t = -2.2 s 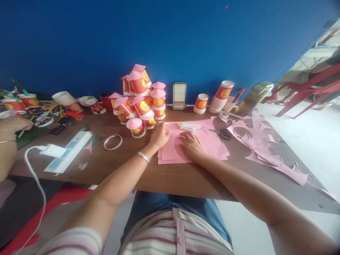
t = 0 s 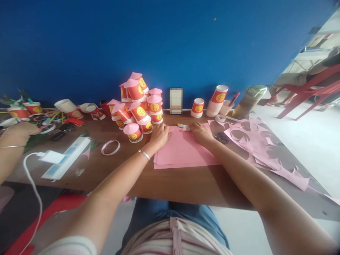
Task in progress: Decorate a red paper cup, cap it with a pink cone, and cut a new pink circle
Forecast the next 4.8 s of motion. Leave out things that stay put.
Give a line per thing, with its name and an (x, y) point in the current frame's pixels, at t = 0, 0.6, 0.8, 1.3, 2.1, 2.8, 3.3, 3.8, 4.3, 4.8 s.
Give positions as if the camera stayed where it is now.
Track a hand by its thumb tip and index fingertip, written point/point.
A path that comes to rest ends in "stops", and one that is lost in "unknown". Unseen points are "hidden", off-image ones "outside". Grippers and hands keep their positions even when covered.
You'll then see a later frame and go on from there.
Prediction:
pink paper sheet with cutouts: (184, 148) (187, 149) (187, 149) (188, 150) (185, 151) (180, 154) (177, 122) (179, 150) (179, 148) (178, 147)
right hand: (194, 130)/(188, 127) (198, 131)/(193, 126) (198, 132)/(193, 126) (198, 131)/(191, 127) (192, 135)/(187, 129) (194, 129)/(190, 128) (209, 132)/(198, 129) (207, 156)/(204, 159) (206, 159)/(201, 158) (211, 156)/(204, 155)

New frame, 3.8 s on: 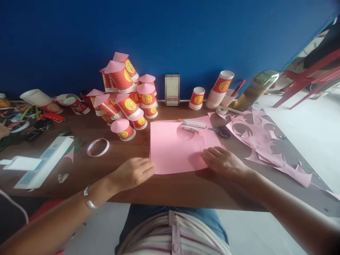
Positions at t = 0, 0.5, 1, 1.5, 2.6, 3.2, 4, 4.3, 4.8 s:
pink paper sheet with cutouts: (177, 149) (177, 146) (175, 145) (178, 146) (187, 151) (194, 137) (191, 162) (191, 157) (191, 156)
left hand: (150, 167)/(153, 172) (146, 160)/(147, 166) (142, 159)/(145, 165) (146, 160)/(147, 166) (128, 153)/(143, 152) (162, 156)/(164, 133) (158, 139)/(152, 142) (156, 137)/(151, 141) (157, 136)/(151, 139)
right hand: (209, 155)/(205, 158) (207, 158)/(202, 156) (212, 154)/(204, 153) (215, 155)/(211, 149) (176, 123)/(149, 103) (210, 122)/(217, 130) (211, 154)/(223, 164) (215, 149)/(221, 158) (206, 141)/(208, 140)

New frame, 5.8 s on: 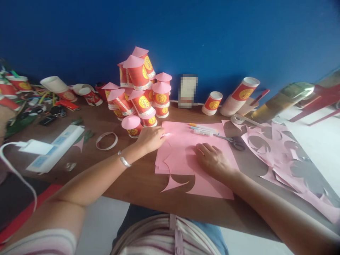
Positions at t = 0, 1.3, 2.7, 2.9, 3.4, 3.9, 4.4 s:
thin ring template: (107, 141) (183, 149) stops
left hand: (166, 136)/(162, 137) (176, 153)/(172, 159) (167, 163)/(173, 141) (167, 163)/(173, 141) (167, 163)/(173, 140) (168, 163)/(173, 140) (166, 145)/(170, 136)
right hand: (201, 154)/(196, 154) (200, 155)/(196, 152) (184, 158)/(182, 138) (183, 159)/(181, 140) (182, 159)/(179, 140) (184, 160)/(181, 137) (208, 138)/(203, 131)

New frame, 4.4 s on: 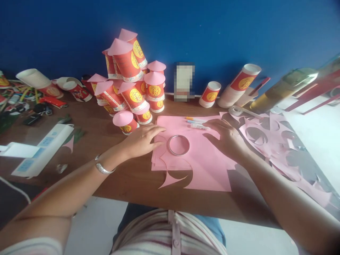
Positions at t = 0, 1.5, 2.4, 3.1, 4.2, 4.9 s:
white marker with orange end: (199, 120) (211, 111) (230, 117) (218, 122) (216, 124) (206, 125)
orange marker cap: (190, 118) (194, 112) hidden (204, 119) stops
left hand: (161, 141)/(166, 131) (193, 112)/(193, 112) unknown
right hand: (205, 132)/(200, 124) (218, 113)/(215, 115) (237, 107)/(226, 115) (220, 116)/(217, 123) (217, 118)/(213, 124) (202, 123)/(204, 126)

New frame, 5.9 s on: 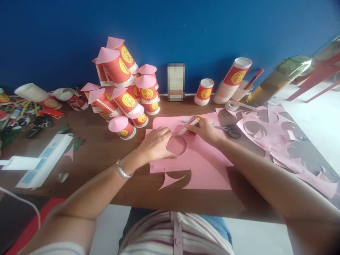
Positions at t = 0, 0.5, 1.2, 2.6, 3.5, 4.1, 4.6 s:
white marker with orange end: (189, 127) (199, 146) (192, 170) (181, 136) (180, 135) (145, 128) (159, 128)
left hand: (174, 157)/(173, 139) (175, 156)/(173, 140) (175, 155)/(174, 139) (175, 155)/(172, 141) (171, 131)/(180, 126) (153, 131)/(154, 134) (164, 131)/(163, 130)
right hand: (183, 126)/(188, 128) (195, 146)/(198, 147) (193, 167)/(190, 171) (180, 152)/(173, 137) (179, 152)/(174, 140) (181, 150)/(171, 129) (180, 152)/(176, 136)

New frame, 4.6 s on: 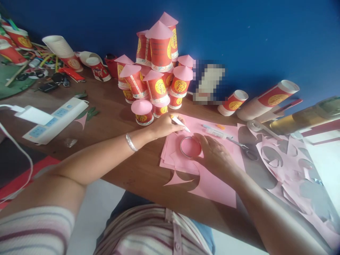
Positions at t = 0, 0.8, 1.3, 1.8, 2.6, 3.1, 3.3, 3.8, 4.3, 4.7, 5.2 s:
white marker with orange end: (181, 124) (188, 124) (184, 125) (174, 131) (174, 159) (182, 167) (185, 169) (188, 174) (172, 164) (151, 151) (160, 144)
left hand: (186, 128)/(184, 127) (191, 128)/(189, 128) (187, 129)/(185, 128) (180, 136)/(175, 133) (174, 155)/(174, 159) (181, 163)/(180, 166) (184, 166)/(183, 166) (187, 169)/(187, 173) (175, 162)/(181, 161) (158, 152)/(157, 149) (167, 148)/(163, 147)

